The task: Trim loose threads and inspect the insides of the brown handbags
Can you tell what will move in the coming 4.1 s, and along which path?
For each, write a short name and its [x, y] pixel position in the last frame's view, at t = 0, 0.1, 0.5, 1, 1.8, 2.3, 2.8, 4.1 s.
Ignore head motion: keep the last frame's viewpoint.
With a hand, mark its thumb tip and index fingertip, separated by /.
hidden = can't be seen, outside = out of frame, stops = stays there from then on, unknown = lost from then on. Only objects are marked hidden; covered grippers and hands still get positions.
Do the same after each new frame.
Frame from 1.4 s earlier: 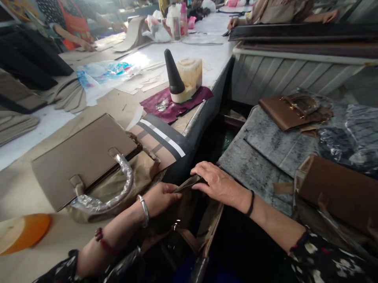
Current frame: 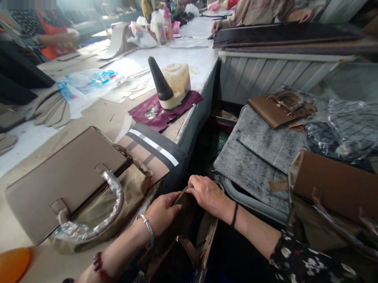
brown handbag with olive lining: [182, 240] [183, 237] [184, 233] [188, 232] [194, 205] [203, 212] [217, 222] [211, 247]
left hand: [185, 212]/[190, 207] [186, 211]/[192, 199] [189, 199]/[192, 203] [188, 197]/[192, 199] [187, 195]/[188, 199] unknown
right hand: [185, 193]/[187, 193] [186, 192]/[188, 193] [189, 194]/[190, 193] [192, 192]/[188, 191] [194, 190]/[191, 190] unknown

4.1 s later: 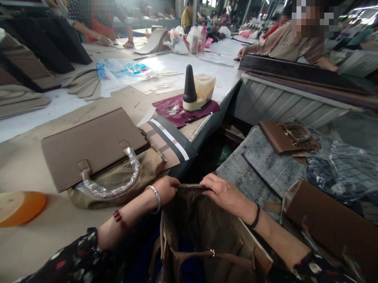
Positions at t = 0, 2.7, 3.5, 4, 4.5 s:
brown handbag with olive lining: [204, 240] [201, 235] [200, 217] [201, 219] [202, 220]
right hand: [202, 196]/[198, 192] [206, 207]/[201, 207] [201, 206]/[198, 206] unknown

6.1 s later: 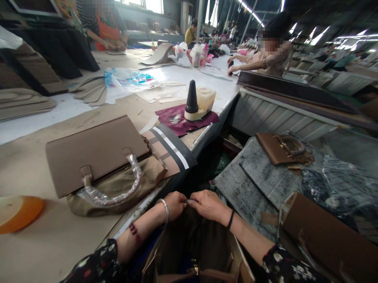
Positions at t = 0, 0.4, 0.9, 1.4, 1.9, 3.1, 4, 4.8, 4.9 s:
brown handbag with olive lining: [195, 248] [196, 248] [199, 251] [205, 261] [208, 270] [201, 254] [201, 252] [195, 248] [195, 248]
left hand: [182, 209]/[184, 214] [180, 208]/[183, 212] [186, 207]/[187, 209] [194, 211]/[188, 215] [198, 218]/[195, 219] [197, 210]/[190, 211] [195, 209]/[189, 211] [188, 211]/[187, 212] [187, 211]/[187, 212]
right hand: [186, 205]/[190, 210] [187, 208]/[188, 208] [204, 213]/[198, 209] [205, 215]/[202, 216] [206, 215]/[204, 218] [206, 197]/[204, 210] [205, 206]/[207, 214] [200, 204]/[199, 209] [200, 204]/[199, 209]

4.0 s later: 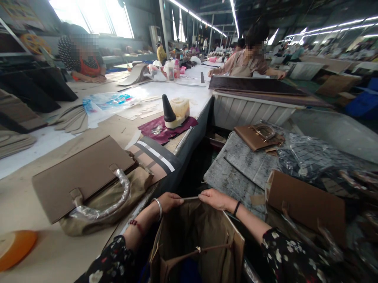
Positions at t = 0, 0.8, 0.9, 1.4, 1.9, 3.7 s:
brown handbag with olive lining: [197, 242] [192, 240] [192, 241] [190, 239] [193, 237] [180, 235]
left hand: [185, 205]/[181, 209] [180, 208]/[180, 210] [179, 208]/[180, 210] [174, 208]/[174, 211] [176, 205]/[173, 211] [176, 209]/[172, 216]
right hand: [195, 201]/[199, 208] [191, 201]/[192, 205] [191, 201]/[192, 206] [192, 188]/[191, 194] unknown

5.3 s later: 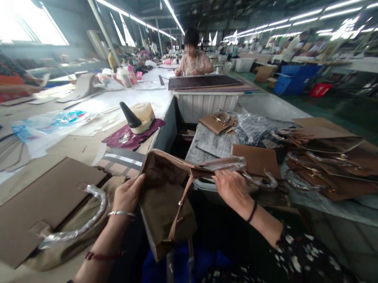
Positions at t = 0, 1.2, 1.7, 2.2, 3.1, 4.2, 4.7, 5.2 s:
brown handbag with olive lining: [172, 197] [192, 205] [187, 203] [169, 220] [172, 217] [174, 211] [172, 217] [165, 223]
right hand: [211, 180]/[214, 184] [201, 179]/[203, 173] [201, 190]/[201, 189] [192, 208]/[191, 207] [187, 211]/[185, 203] [187, 197]/[189, 202] [200, 212]/[196, 216] [194, 217]/[180, 216]

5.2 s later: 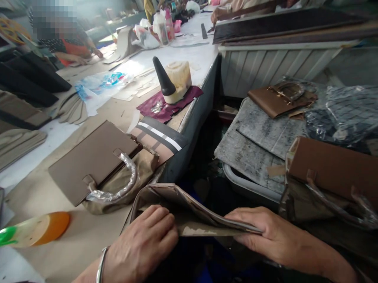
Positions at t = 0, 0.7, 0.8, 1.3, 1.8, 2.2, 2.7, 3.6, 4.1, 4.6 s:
brown handbag with olive lining: [192, 230] [199, 218] [198, 217] [206, 212] [212, 207] [210, 207] [209, 206] [206, 205] stops
left hand: [172, 243]/[174, 247] [183, 219]/[182, 225] [185, 206]/[183, 215] [196, 183]/[196, 190] [202, 176]/[204, 178] [203, 177]/[204, 179] [202, 177]/[203, 180] [199, 176]/[198, 181] [198, 176]/[198, 180] [195, 175]/[195, 179]
right hand: [233, 239]/[213, 228] [225, 221]/[210, 204] [224, 216]/[212, 198] [225, 199]/[218, 191] [225, 193]/[226, 197] [223, 193]/[232, 200] [221, 191]/[230, 199] [216, 187]/[224, 196] [210, 185]/[223, 190] [204, 181]/[213, 184]

